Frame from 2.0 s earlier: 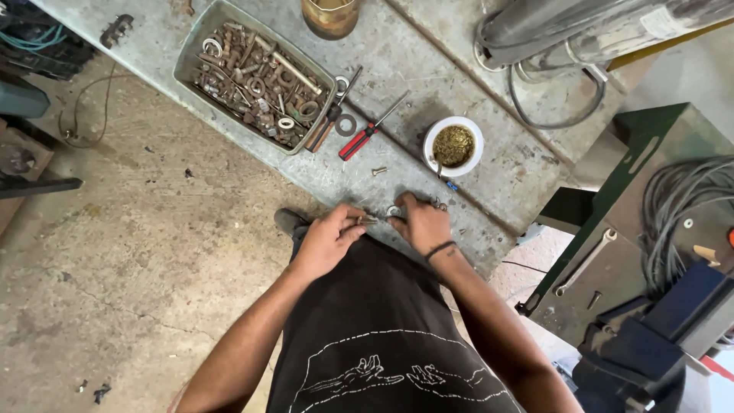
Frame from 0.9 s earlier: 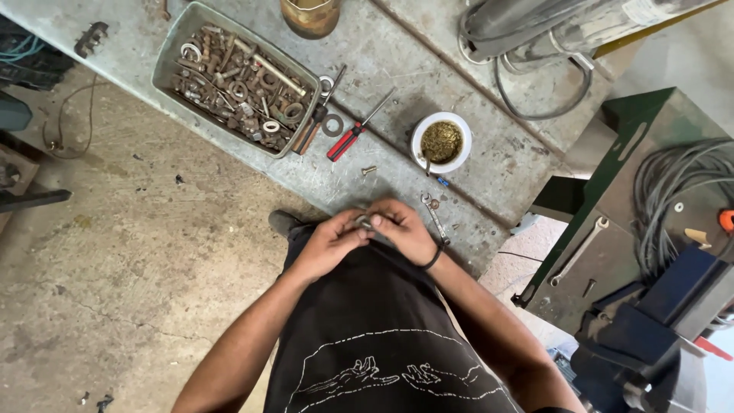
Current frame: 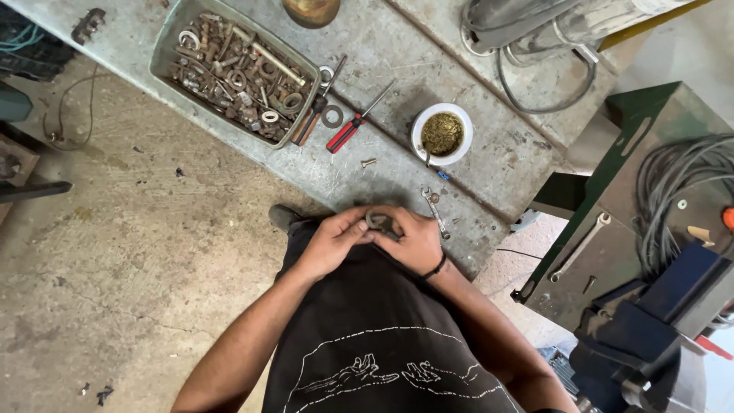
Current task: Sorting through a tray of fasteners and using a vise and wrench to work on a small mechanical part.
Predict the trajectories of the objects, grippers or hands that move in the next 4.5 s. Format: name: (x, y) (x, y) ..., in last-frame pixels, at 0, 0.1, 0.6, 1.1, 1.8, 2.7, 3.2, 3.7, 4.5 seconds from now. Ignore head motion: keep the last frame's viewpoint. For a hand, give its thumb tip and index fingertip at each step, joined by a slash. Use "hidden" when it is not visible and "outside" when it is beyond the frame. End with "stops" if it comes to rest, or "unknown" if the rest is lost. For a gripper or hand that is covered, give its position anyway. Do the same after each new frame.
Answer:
steel bolt: (377, 228) (376, 228) (375, 210) (390, 225) (373, 223) (377, 225) (396, 214) (400, 212) (384, 215)
small silver washer: (374, 219) (373, 221) (389, 212) (400, 196) stops
small rusty nut: (435, 197) (435, 197) (435, 197) (435, 197) (439, 197) (425, 209) (415, 217) (418, 213) (414, 211)
left hand: (366, 226)/(377, 209) (364, 226)/(370, 210) (362, 210)/(371, 200) (375, 221)/(380, 211) (370, 216)/(375, 212) (371, 221)/(378, 218) (385, 215)/(392, 208) (391, 215)/(400, 206) (377, 207)/(392, 204)
right hand: (368, 234)/(376, 209) (367, 234)/(372, 209) (384, 220)/(387, 199) (379, 229)/(385, 208) (435, 205)/(443, 192) (434, 206)/(440, 195) (413, 221)/(417, 203) (417, 218)/(421, 203) (406, 218)/(419, 204)

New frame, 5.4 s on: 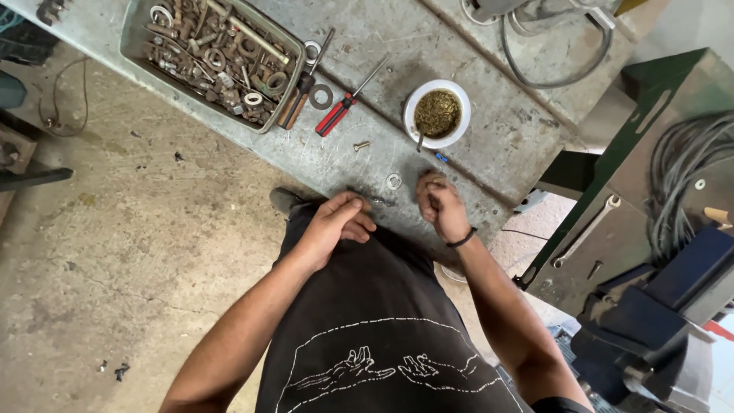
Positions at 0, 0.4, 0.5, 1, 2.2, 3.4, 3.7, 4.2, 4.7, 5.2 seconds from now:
steel bolt: hidden hidden hidden hidden hidden hidden hidden outside (55, 83) (225, 348)
large silver washer: hidden hidden hidden hidden hidden outside outside outside (35, 100) (236, 369)
metal bushing: hidden hidden hidden hidden hidden outside outside outside (38, 106) (297, 373)
left hand: (360, 202)/(368, 208) (357, 206)/(369, 202) (358, 205)/(366, 207) (336, 189)/(356, 204) (185, 228)/(210, 203) outside outside outside (94, 82)/(96, 118) (258, 350)/(246, 362)
right hand: (428, 187)/(420, 189) (412, 180)/(410, 181) (398, 192)/(408, 174) (385, 193)/(393, 188) (190, 244)/(181, 233) outside outside outside (18, 98)/(56, 100) (235, 407)/(251, 402)

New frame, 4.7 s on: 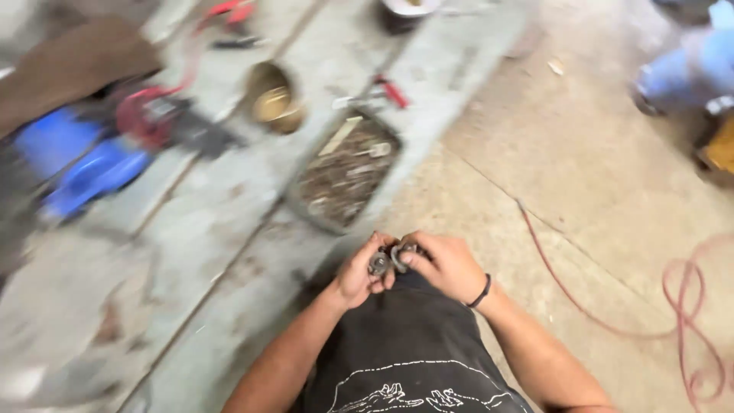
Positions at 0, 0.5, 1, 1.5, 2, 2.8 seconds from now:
steel bolt: (378, 264) (596, 200) outside hidden hidden outside
large silver washer: (399, 258) (621, 186) outside outside outside outside
metal bushing: (408, 248) (642, 110) outside hidden hidden hidden
left hand: (380, 237)/(401, 248) (603, 174)/(613, 189) outside outside outside outside
right hand: (403, 257)/(400, 245) (665, 170)/(661, 162) outside outside outside outside

